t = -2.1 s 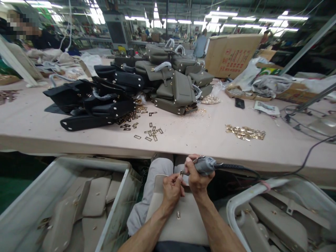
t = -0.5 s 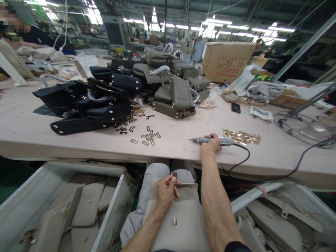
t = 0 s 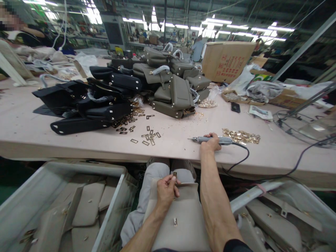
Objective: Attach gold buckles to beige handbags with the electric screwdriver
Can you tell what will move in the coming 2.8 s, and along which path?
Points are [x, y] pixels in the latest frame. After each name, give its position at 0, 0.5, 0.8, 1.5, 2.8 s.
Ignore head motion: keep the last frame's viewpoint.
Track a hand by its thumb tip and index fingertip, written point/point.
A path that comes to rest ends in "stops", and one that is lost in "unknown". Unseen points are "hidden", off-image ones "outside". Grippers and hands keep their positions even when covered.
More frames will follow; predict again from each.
grey electric screwdriver: [214, 141] [217, 142] [218, 159] [203, 171] [204, 172]
right hand: [212, 134]/[216, 138] [215, 134]/[219, 138] [214, 149]/[216, 152] [196, 162]/[199, 162] [197, 162]/[199, 163]

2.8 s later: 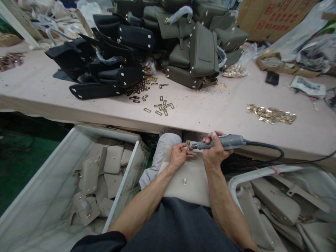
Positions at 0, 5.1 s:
grey electric screwdriver: [220, 143] [256, 123]
left hand: [190, 145]/[192, 147] [189, 162]/[188, 160]
right hand: [214, 133]/[216, 134] [306, 198]/[310, 214]

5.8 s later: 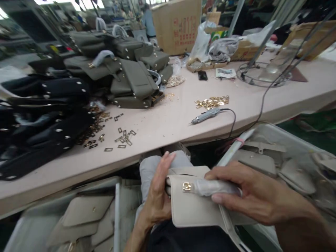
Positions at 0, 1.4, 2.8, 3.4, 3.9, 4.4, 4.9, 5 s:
beige handbag: [197, 198] [183, 189] [173, 178] [173, 180] [166, 182] [166, 187] stops
gold buckle: hidden hidden hidden [195, 104] [162, 160] [163, 171] stops
left hand: [183, 193]/[174, 159] [165, 167]/[169, 170] [166, 169]/[164, 168] [168, 172]/[163, 175] [168, 171]/[163, 173] [166, 172]/[163, 173] stops
right hand: [216, 196]/[207, 182] [188, 165]/[181, 166] [199, 101]/[197, 101] [195, 104]/[195, 105] [167, 158]/[161, 162] [162, 172]/[160, 170] [162, 170]/[159, 170] [163, 168]/[161, 166]

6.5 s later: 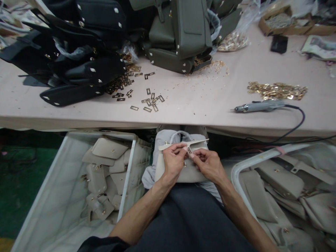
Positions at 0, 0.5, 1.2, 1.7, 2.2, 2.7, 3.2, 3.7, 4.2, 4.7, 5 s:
beige handbag: [186, 164] [187, 165] [187, 166] [187, 166] [187, 166] [187, 166] [191, 170] [190, 176] [190, 179] [185, 177] [183, 180]
gold buckle: [190, 151] [189, 153] [189, 155] [189, 155] [189, 154] [187, 153] [187, 150] [187, 144] [187, 147] [182, 145] [181, 145]
right hand: [190, 155]/[190, 158] [189, 157]/[190, 162] [189, 159]/[193, 162] [190, 160]/[194, 160] [190, 166]/[190, 158] [191, 165]/[185, 162] [194, 156]/[189, 154] [190, 136]/[188, 135] [187, 137]/[185, 139] [177, 126]/[178, 126] [153, 110]/[155, 106]

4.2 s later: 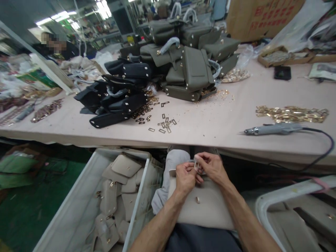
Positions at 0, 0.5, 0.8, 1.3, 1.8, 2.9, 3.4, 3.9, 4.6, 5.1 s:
beige handbag: [200, 200] [195, 198] [193, 202] [191, 199] [194, 196] [197, 198] stops
gold buckle: [196, 165] [191, 164] [191, 164] [190, 164] [192, 160] [195, 162] stops
rectangular metal backing plate: hidden hidden [165, 130] [176, 135] [194, 159] [196, 161] stops
left hand: [201, 164]/[200, 167] [196, 164]/[196, 167] [194, 168]/[195, 168] [192, 165]/[193, 167] [192, 162]/[197, 161] [197, 164]/[200, 160] [198, 165]/[201, 162] stops
right hand: [195, 156]/[194, 158] [186, 145]/[187, 145] [165, 130]/[167, 127] [175, 132]/[175, 130] [196, 157]/[198, 153] [199, 156]/[199, 155] [200, 157]/[198, 157] [199, 158]/[197, 157] [199, 160]/[195, 159] [199, 162]/[194, 161]

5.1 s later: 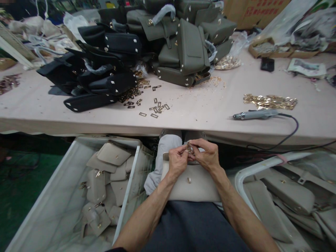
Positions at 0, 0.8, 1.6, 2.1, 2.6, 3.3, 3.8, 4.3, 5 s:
grey electric screwdriver: [256, 115] [256, 115] [256, 115] [253, 114] [261, 112] [252, 110] [247, 109] stops
beige handbag: [191, 179] [196, 181] [211, 172] [208, 172] [198, 175] stops
gold buckle: [190, 148] hidden [208, 142] [206, 140] [198, 142] stops
rectangular metal backing plate: [190, 147] hidden [208, 141] [206, 140] [198, 142] stops
left hand: [191, 150]/[193, 147] [199, 148]/[198, 151] [212, 142]/[209, 144] [210, 141]/[207, 144] [201, 142]/[202, 147] [198, 143]/[199, 146] stops
right hand: [193, 145]/[189, 144] [195, 143]/[193, 144] [209, 141]/[206, 137] [256, 110]/[265, 114] [252, 109]/[260, 111] unknown

